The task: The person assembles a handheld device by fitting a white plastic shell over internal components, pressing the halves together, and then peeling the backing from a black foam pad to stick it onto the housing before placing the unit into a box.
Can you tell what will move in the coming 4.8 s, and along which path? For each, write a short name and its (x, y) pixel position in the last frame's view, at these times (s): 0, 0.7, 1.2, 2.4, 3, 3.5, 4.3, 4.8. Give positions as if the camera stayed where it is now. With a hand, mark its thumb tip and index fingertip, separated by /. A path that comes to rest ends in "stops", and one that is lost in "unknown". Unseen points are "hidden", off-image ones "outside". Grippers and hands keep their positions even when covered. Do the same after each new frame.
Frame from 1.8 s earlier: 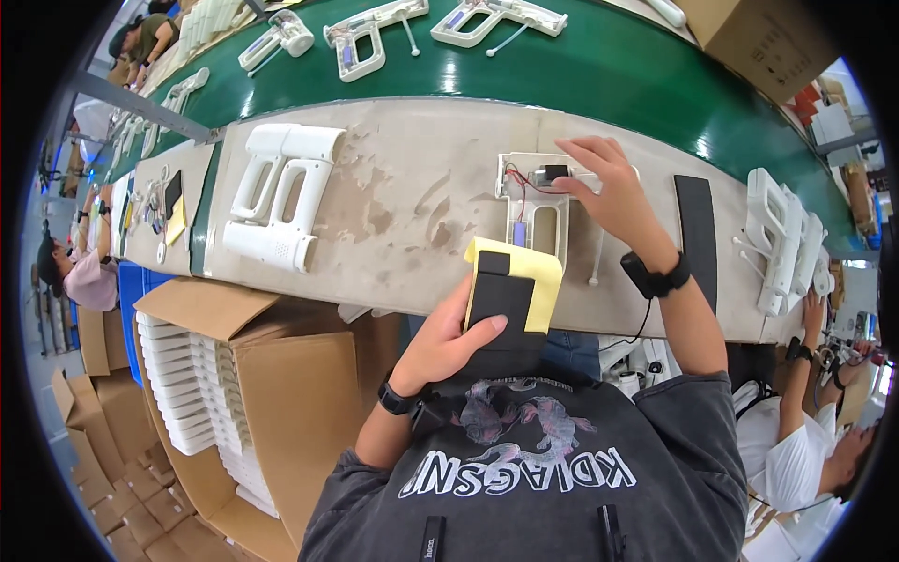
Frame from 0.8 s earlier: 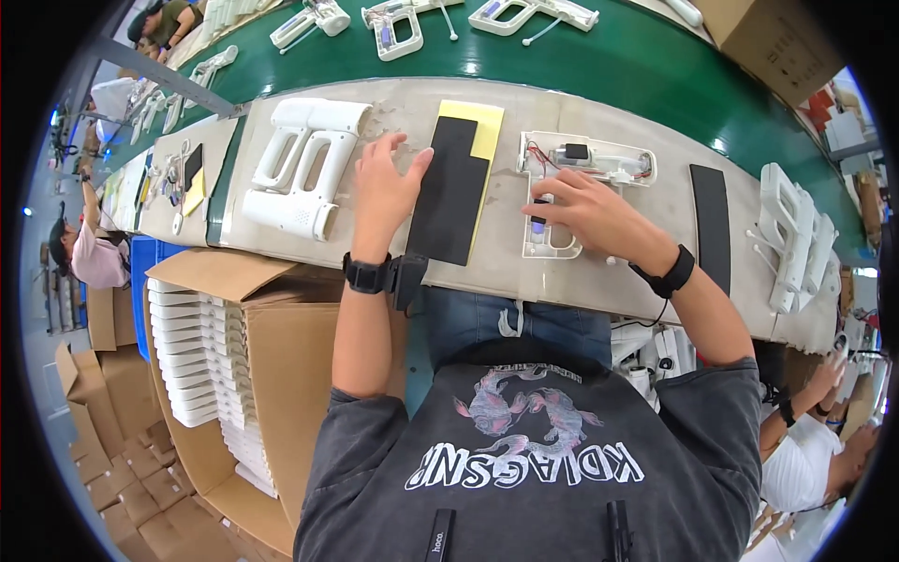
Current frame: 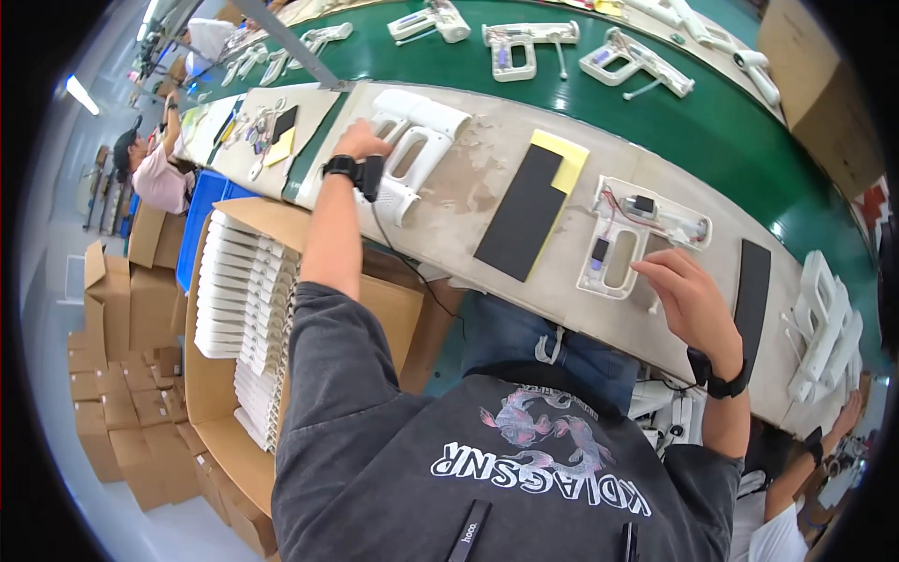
black foam pad sheet with yellow backing: (531, 205) (531, 205) (531, 205) (531, 205) (539, 211) (532, 208) (576, 208) (568, 262)
white housing half with motor and battery: (635, 228) (635, 228) (641, 222) (639, 223) (743, 279) (862, 354) (845, 352) hidden
white plastic cover shell: (412, 118) (650, 191) (647, 210) (645, 211) (752, 272) (864, 347) (845, 345) hidden
white housing half with motor and battery: (635, 59) (635, 59) (635, 59) (635, 59) (635, 59) (635, 59) (635, 59) (672, 85)
left hand: (387, 147)/(364, 127) (614, 241)/(564, 165) (603, 209)/(601, 169) (599, 204)/(586, 163) (521, 244)/(498, 180) (514, 235)/(483, 179) (551, 195)/(542, 183) (554, 265)/(551, 239)
right hand: (659, 278)/(641, 263) (702, 237)/(711, 184) (695, 248)/(696, 202) (691, 248)/(694, 215) (772, 340)/(766, 316) (862, 374)/(855, 378) (866, 351)/(871, 355) (648, 109)/(654, 96)

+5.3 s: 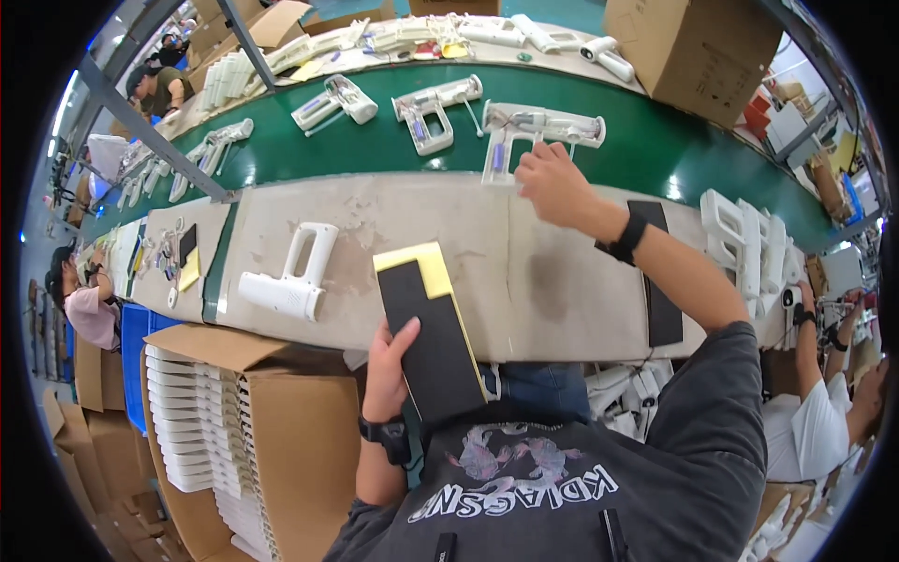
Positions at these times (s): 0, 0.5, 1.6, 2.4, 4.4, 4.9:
black foam pad sheet with yellow backing: (427, 332) (444, 349) (474, 360) (477, 378) (471, 250) (471, 250)
white housing half with motor and battery: (534, 133) (534, 282) (529, 267) (529, 267) (529, 267) (549, 283)
white plastic cover shell: (291, 281) (291, 281) (291, 281) (291, 281) (517, 295) (533, 271)
small black foam pad: hidden hidden (453, 321) (484, 350) hidden hidden
left hand: (417, 324)/(415, 304) (454, 352)/(455, 335) (471, 390)/(470, 344) (472, 411)/(483, 362) (495, 362)/(507, 359) (520, 283)/(527, 238)
right hand: (525, 194)/(527, 185) (519, 350)/(513, 333) (540, 276)/(539, 257) (498, 353)/(483, 335) (600, 299)/(589, 253) (594, 298)/(599, 257)

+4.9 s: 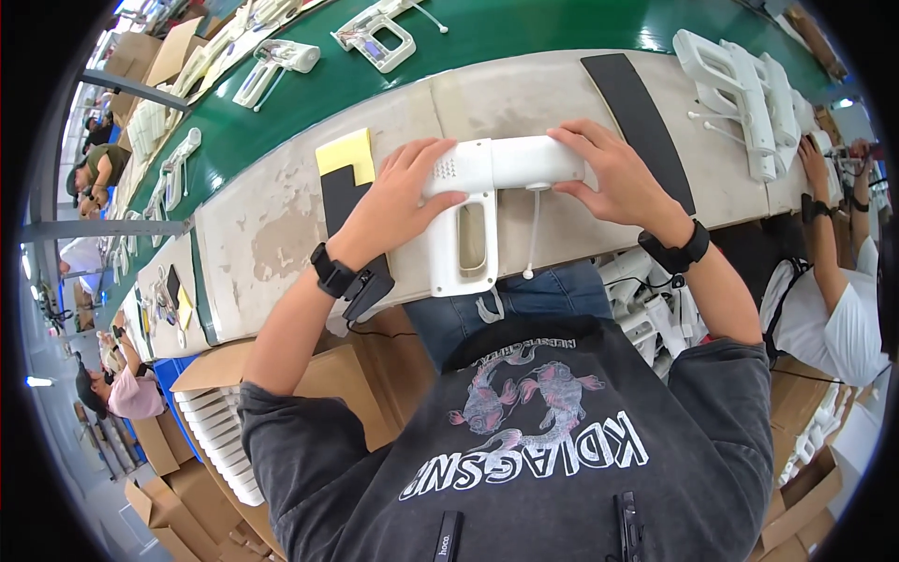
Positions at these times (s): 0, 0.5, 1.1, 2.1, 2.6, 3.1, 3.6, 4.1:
white housing half with motor and battery: (489, 185) (493, 183) (495, 181) (541, 298) (558, 300) (576, 324) (566, 302) (757, 107)
white plastic cover shell: (485, 173) (490, 171) (491, 170) (524, 283) (547, 290) (566, 314) (558, 294) (763, 99)
left hand: (461, 195)/(454, 140) (462, 191)/(460, 142) (465, 195)/(456, 149) (541, 321)/(526, 258) (563, 339)/(541, 284) (581, 350)/(548, 306) (579, 325)/(541, 284) (425, 218)/(425, 191)
right hand: (564, 184)/(554, 134) (561, 186)/(549, 138) (561, 182)/(545, 135) (554, 298)/(530, 214) (577, 312)/(550, 234) (585, 345)/(562, 277) (569, 326)/(551, 254) (808, 161)/(793, 147)

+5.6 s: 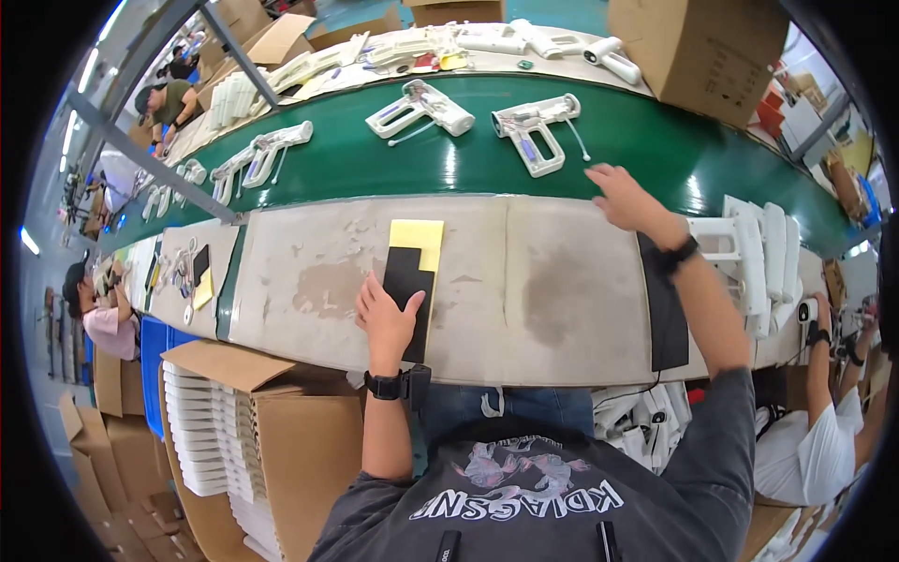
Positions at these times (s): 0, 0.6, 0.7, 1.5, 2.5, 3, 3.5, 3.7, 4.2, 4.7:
black foam pad sheet with yellow backing: (412, 274) (418, 355) (424, 366) (445, 384) (475, 390) (407, 372) (412, 300) stops
white housing half with motor and battery: (534, 126) (545, 127) (546, 134) (515, 292) (515, 292) (515, 292) (515, 292) (538, 291) (537, 290) (500, 321)
small black foam pad: hidden hidden hidden hidden (473, 353) (495, 332) stops
left hand: (421, 292)/(370, 269) (412, 332)/(404, 308) (419, 348)/(412, 321) (451, 392)/(447, 361) (478, 392)/(475, 362) (397, 368)/(391, 330) (448, 301)/(442, 274) (508, 306)/(512, 275) (529, 303)/(533, 252) (310, 390)/(281, 355)
right hand: (598, 202)/(589, 180) (579, 167)/(572, 161) (577, 178)/(572, 174) (477, 363)/(464, 343) (500, 355)/(485, 332) (514, 330)/(490, 322) (554, 319)/(518, 305) (590, 280)/(584, 265) (579, 298)/(565, 285) (593, 274)/(588, 265)

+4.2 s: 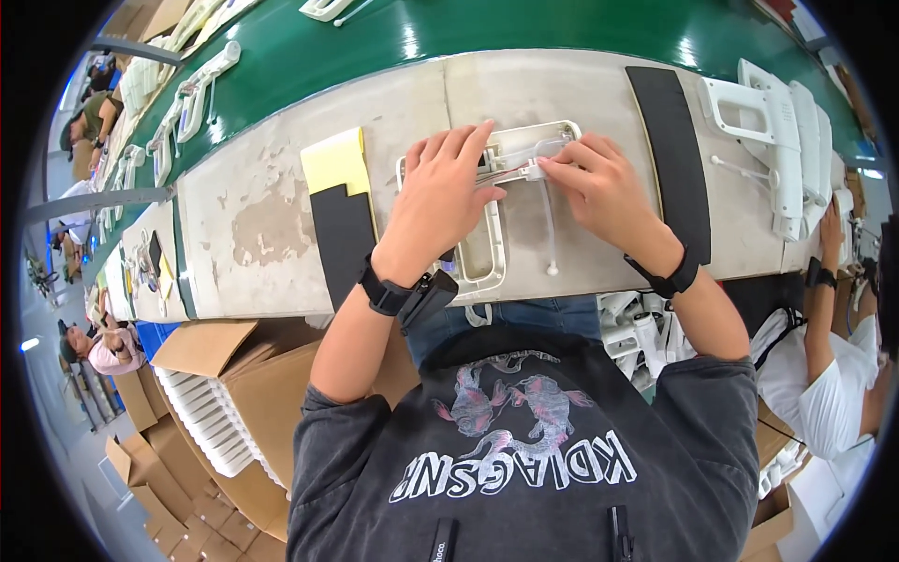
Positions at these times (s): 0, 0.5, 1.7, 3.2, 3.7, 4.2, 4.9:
white housing half with motor and battery: (503, 176) (453, 237) stops
stack of white plastic cover shells: hidden hidden (239, 456) (220, 179) (220, 204) stops
left hand: (496, 193)/(489, 126) (249, 376)/(213, 347) (234, 439)/(204, 441) (207, 224)/(184, 267) (245, 236)/(210, 277) (205, 452)/(199, 446) (215, 402)/(183, 409)
right hand: (565, 179)/(541, 164) (581, 146)/(573, 134) (290, 307)/(271, 303) (255, 72)/(261, 111) (226, 127)/(238, 108) (237, 238)/(206, 227) (427, 145)/(388, 121)

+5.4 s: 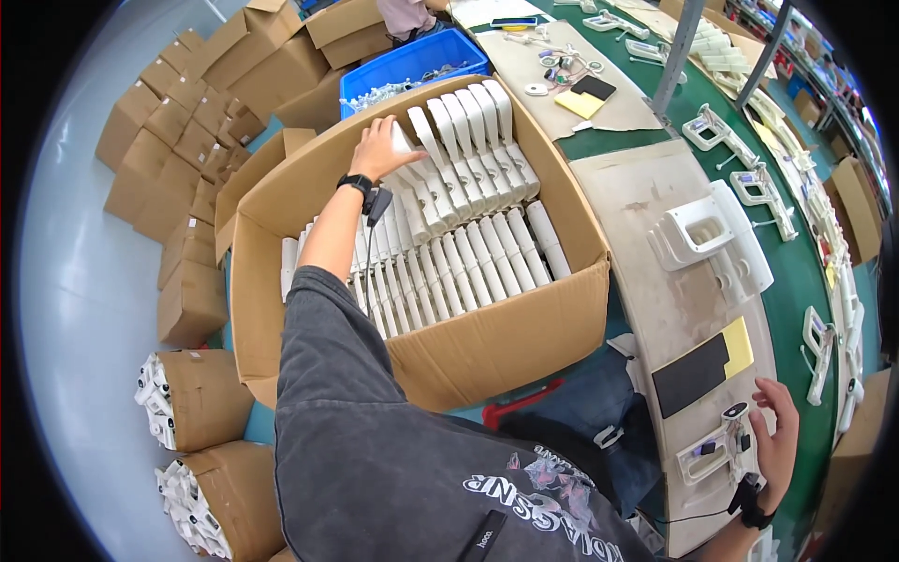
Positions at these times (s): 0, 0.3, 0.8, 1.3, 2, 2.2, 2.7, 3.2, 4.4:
stack of white plastic cover shells: (419, 180) (405, 185) (412, 213) (662, 438) (672, 285) stops
left hand: (425, 156)/(394, 116) (399, 164)/(370, 131) (337, 221)/(253, 90) (675, 440)/(770, 381) (645, 181)/(606, 189) (663, 206)/(617, 211) (659, 240)/(640, 241) (657, 230)/(638, 193) (738, 434)/(764, 417)
right hand: (753, 418)/(760, 382) (742, 385)/(746, 349) (649, 251)/(631, 185) (697, 455)/(692, 363) (709, 291)/(694, 285) (710, 294)/(697, 290) (708, 288)/(697, 290) (724, 308)/(745, 282) (739, 485)/(764, 468)

